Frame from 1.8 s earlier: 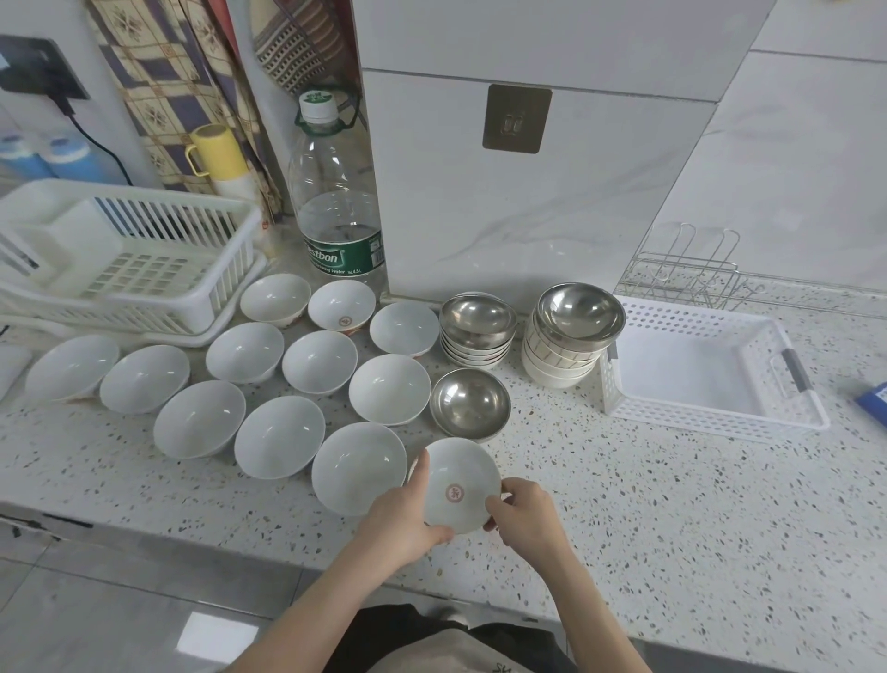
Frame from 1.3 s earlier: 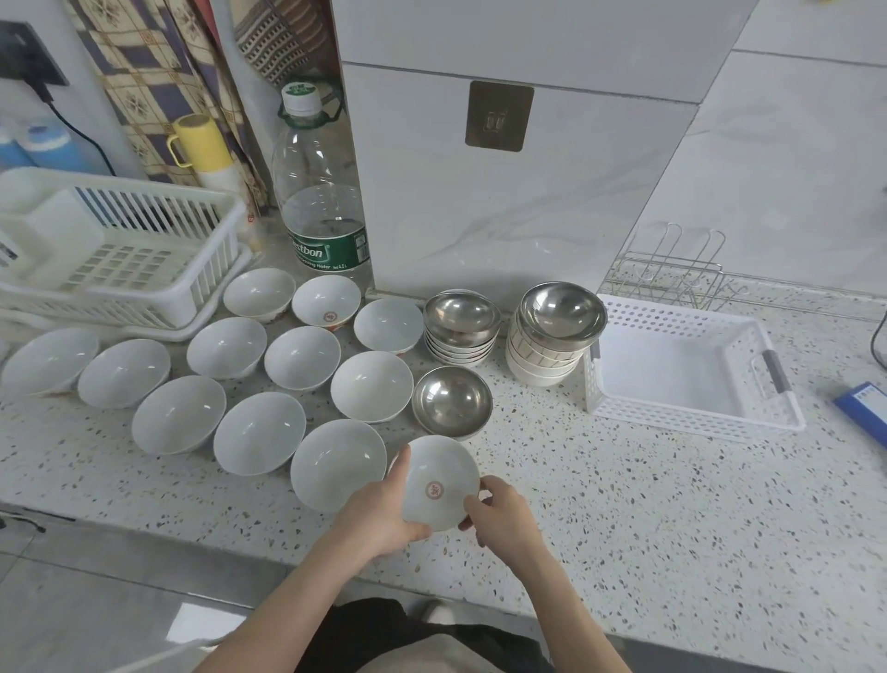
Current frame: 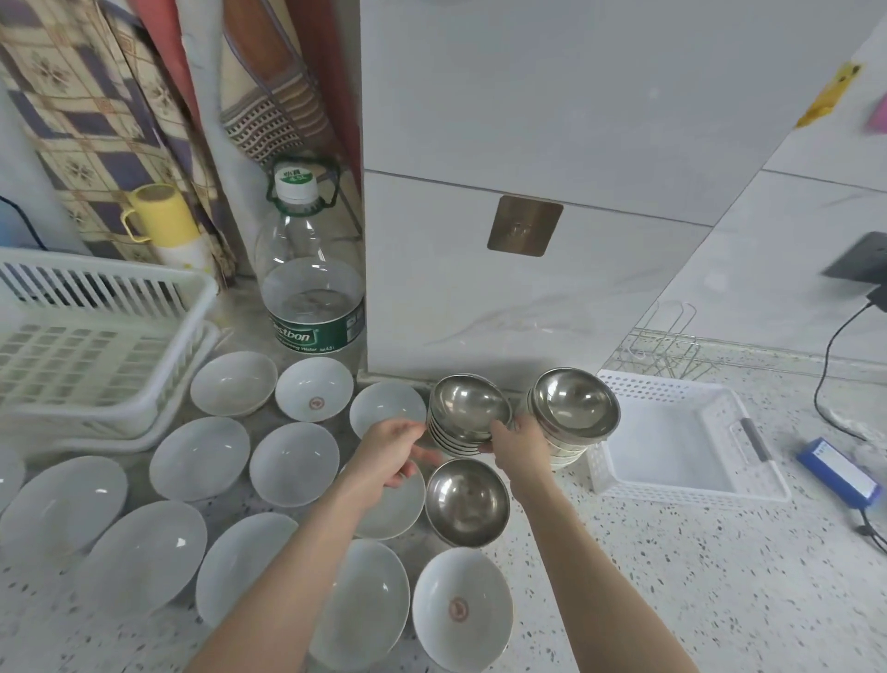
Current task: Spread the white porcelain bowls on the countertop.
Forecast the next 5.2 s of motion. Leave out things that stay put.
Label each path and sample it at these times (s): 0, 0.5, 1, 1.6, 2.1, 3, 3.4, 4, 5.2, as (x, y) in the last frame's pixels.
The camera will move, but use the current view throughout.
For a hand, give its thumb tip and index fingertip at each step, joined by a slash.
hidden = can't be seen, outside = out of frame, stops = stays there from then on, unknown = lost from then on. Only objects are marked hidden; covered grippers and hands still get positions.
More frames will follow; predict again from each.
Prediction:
stainless steel bowl: (470, 407) (504, 425) (520, 485) (571, 520) (565, 519) (553, 512) (555, 505) stops
plain white porcelain bowl: hidden (453, 398) (469, 407) (449, 408) (426, 464) (424, 524) (458, 528) (557, 606) (550, 611)
left hand: (421, 426)/(427, 430) (445, 408)/(438, 430) (435, 417)/(448, 391) (409, 432)/(424, 398) (396, 505)/(407, 456) (408, 580)/(404, 523) (434, 579)/(438, 519) (523, 635)/(534, 561) outside/(536, 569)
right hand: (495, 423)/(505, 412) (527, 466)/(530, 432) (545, 526)/(553, 486) (590, 568)/(605, 535) (585, 560)/(601, 530) (579, 543)/(586, 511) (611, 538)/(617, 519) (609, 615)/(595, 596) (605, 646)/(586, 601)

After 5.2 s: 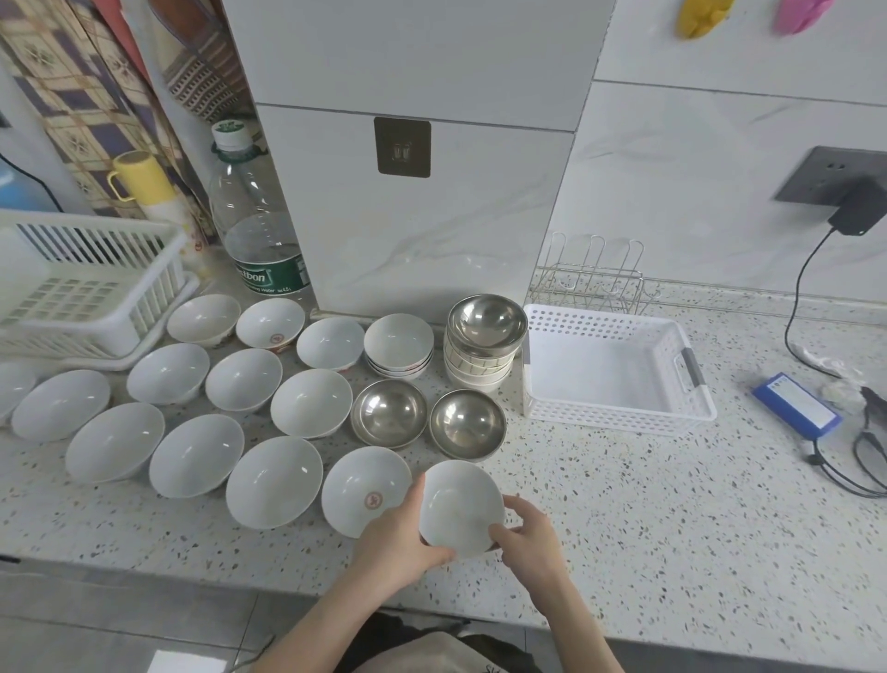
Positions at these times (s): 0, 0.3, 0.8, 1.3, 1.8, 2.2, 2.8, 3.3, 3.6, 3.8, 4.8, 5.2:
white bowl with red pattern outside: (399, 341) (399, 341) (399, 341) (399, 341) (399, 341) (399, 340) (393, 332) (310, 326) (293, 333) (282, 335) (351, 377) (417, 410)
bluish-white porcelain bowl: hidden hidden hidden hidden hidden hidden hidden (380, 334) (385, 337) (384, 338) (447, 377) (568, 433)
left hand: (456, 549)/(434, 462) (454, 548)/(434, 464) (447, 530)/(432, 471) (360, 435)/(359, 444) (346, 359)/(344, 353) (373, 346)/(369, 315) (361, 336)/(377, 310) (297, 352)/(304, 328) (283, 361)/(284, 342) (273, 364)/(273, 344) (341, 413)/(342, 385) (407, 448)/(406, 419)
right hand: (494, 531)/(488, 497) (493, 529)/(489, 498) (504, 497)/(511, 493) (466, 422)/(463, 412) (428, 408)/(426, 399) (428, 408)/(427, 401) (427, 405)/(422, 395) (412, 363)/(411, 377) (415, 371)/(416, 373) (418, 368)/(418, 366) (486, 413)/(471, 395) (594, 467)/(584, 441)

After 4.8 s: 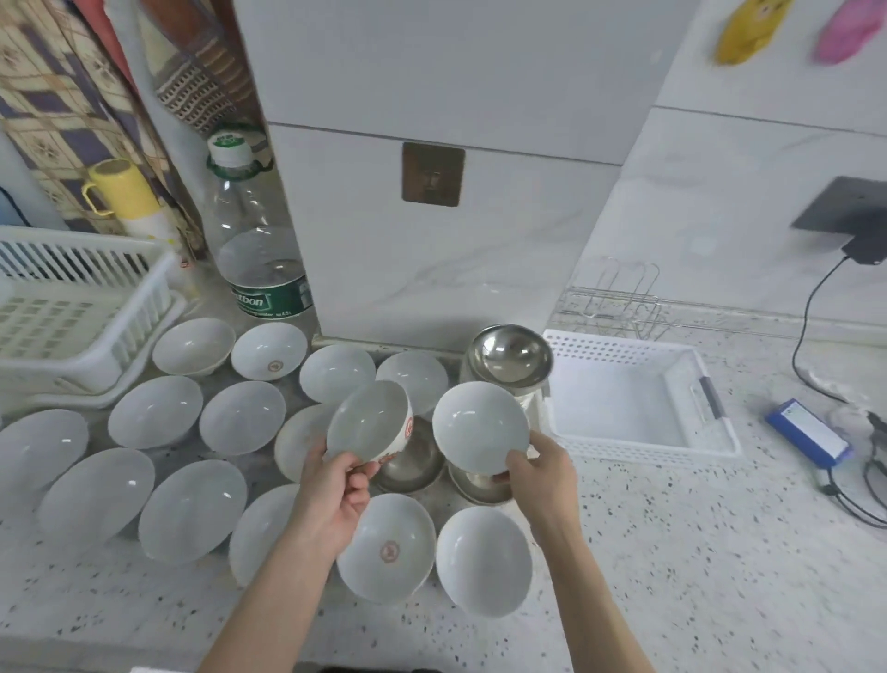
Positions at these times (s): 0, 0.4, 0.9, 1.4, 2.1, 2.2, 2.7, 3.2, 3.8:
white bowl with red pattern outside: (370, 423) (440, 458) (487, 480) (512, 488) (497, 512) (494, 512) (541, 515) (593, 580) (592, 581)
bluish-white porcelain bowl: (480, 427) (609, 486) (610, 499) (608, 501) (589, 490) (588, 489) (606, 493) stops
left hand: (358, 461)/(359, 431) (432, 500)/(430, 467) (480, 527)/(460, 481) (496, 534)/(492, 486) (484, 553)/(475, 510) (482, 555)/(466, 508) (523, 561)/(511, 503) (564, 605)/(563, 540) (620, 643)/(582, 539)
right hand: (517, 461)/(500, 440) (630, 516)/(619, 488) (634, 527)/(618, 494) (621, 513)/(619, 496) (596, 524)/(597, 493) (595, 525)/(594, 492) (625, 517)/(607, 531) (631, 598)/(610, 571) (622, 603)/(600, 573)

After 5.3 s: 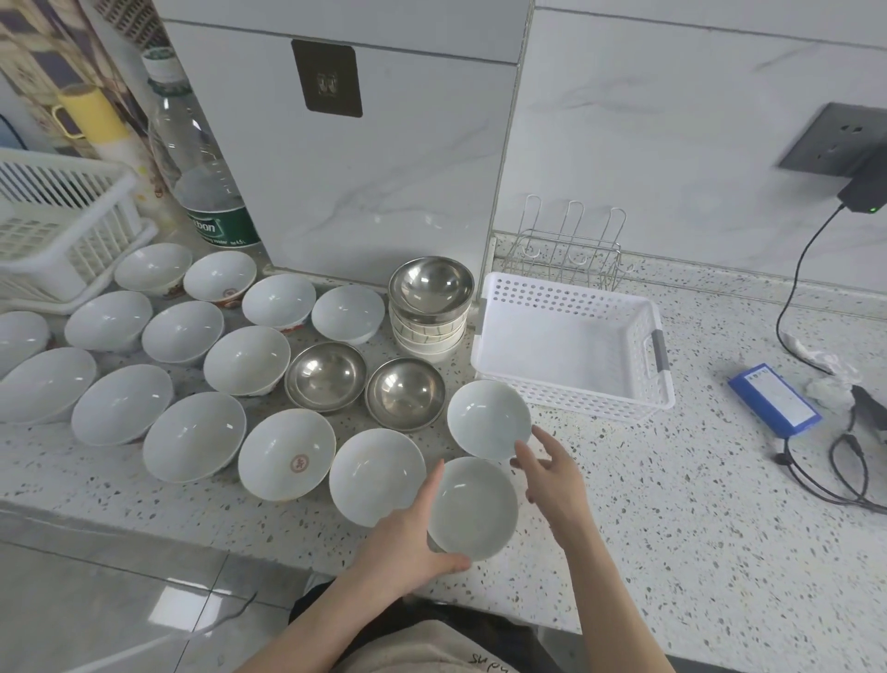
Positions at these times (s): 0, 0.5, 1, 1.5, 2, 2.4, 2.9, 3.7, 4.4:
stainless steel bowl: (431, 289) (431, 289) (431, 289) (431, 289) (433, 288) (448, 271) (500, 314) (520, 352) (581, 449)
cream bowl with striped outside: hidden hidden hidden hidden hidden hidden (433, 299) (431, 297) (452, 330)
left hand: (472, 563)/(438, 453) (471, 561)/(437, 455) (471, 560)/(440, 454) (409, 449)/(388, 395) (373, 354)/(378, 348) (373, 326)/(373, 313) (408, 314)/(410, 292) (398, 294)/(422, 276) (425, 365)/(442, 326)
right hand: (517, 441)/(527, 421) (507, 449)/(516, 409) (505, 449)/(520, 413) (527, 402)/(541, 390) (449, 290)/(484, 298) (467, 301)/(477, 282) (513, 350)/(535, 324) (538, 391)/(553, 362) (603, 482)/(622, 468)

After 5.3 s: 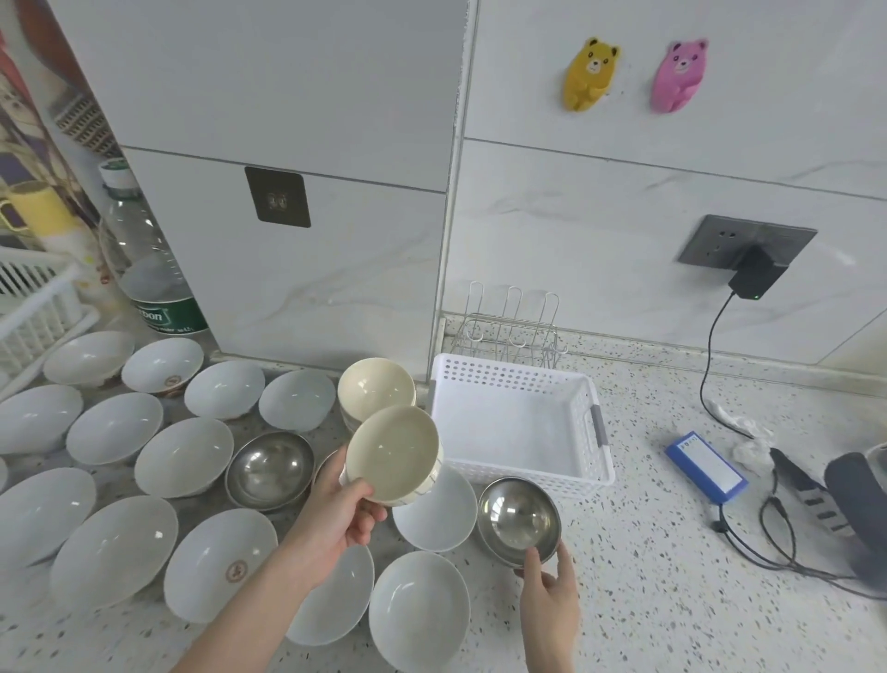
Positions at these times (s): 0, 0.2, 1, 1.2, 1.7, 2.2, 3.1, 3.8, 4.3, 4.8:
cream bowl with striped outside: (394, 455) (389, 461) (376, 540) (416, 578) (509, 620) (538, 622) (525, 627) (524, 618) stops
left hand: (370, 493)/(381, 447) (364, 500)/(374, 451) (336, 576)/(361, 514) (371, 603)/(399, 534) (453, 636)/(488, 570) (535, 669)/(492, 560) outside/(476, 573) (463, 594)/(448, 550) (350, 421)/(331, 411) (350, 405)/(356, 384)
right hand: (530, 547)/(558, 535) (518, 555)/(564, 547) (505, 612)/(497, 606) (511, 632)/(498, 628) (551, 640)/(552, 614) (581, 646)/(571, 610) (569, 645)/(558, 610) (568, 574)/(562, 583) (469, 462)/(458, 464) (431, 477)/(424, 470)

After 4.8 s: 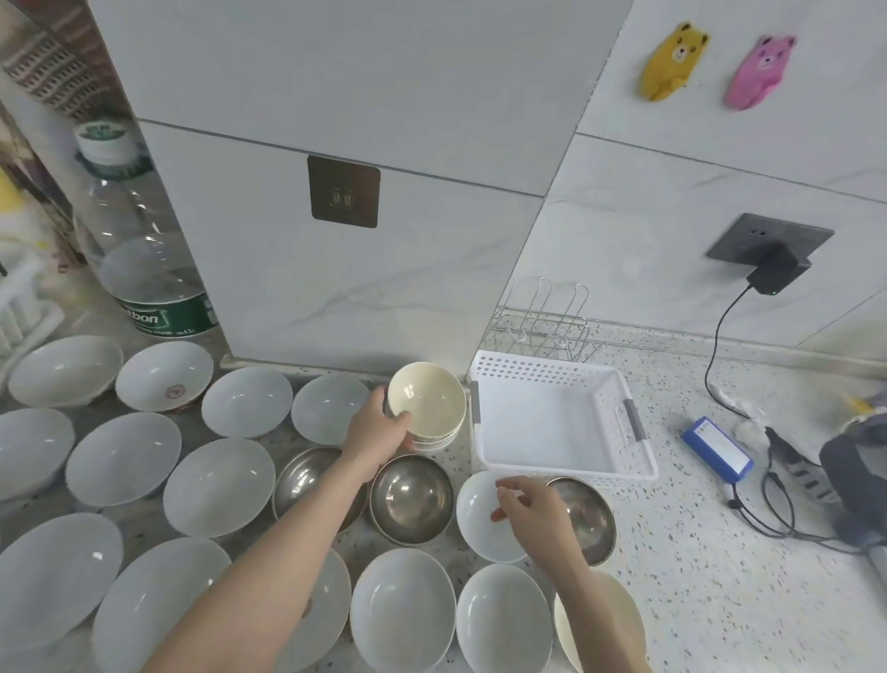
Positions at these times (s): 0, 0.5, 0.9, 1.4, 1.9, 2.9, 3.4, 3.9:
cream bowl with striped outside: (425, 400) (404, 397) (353, 398) (344, 408) (374, 440) (598, 533) (609, 543) (710, 612)
small ivory bowl: hidden (444, 419) (427, 407) (425, 405) (483, 427) (667, 529) (659, 525) (658, 521)
left hand: (401, 416)/(403, 392) (377, 423)/(386, 413) (339, 429)/(345, 427) (332, 439)/(337, 438) (366, 484)/(372, 488) (583, 575)/(591, 559) (595, 585)/(596, 551) (661, 624)/(671, 574)
right hand: (502, 491)/(492, 483) (484, 456)/(480, 442) (443, 432)/(463, 417) (451, 435)/(457, 405) (514, 459)/(510, 424) (695, 551)/(686, 516) (686, 553)/(676, 514) (757, 596)/(756, 629)

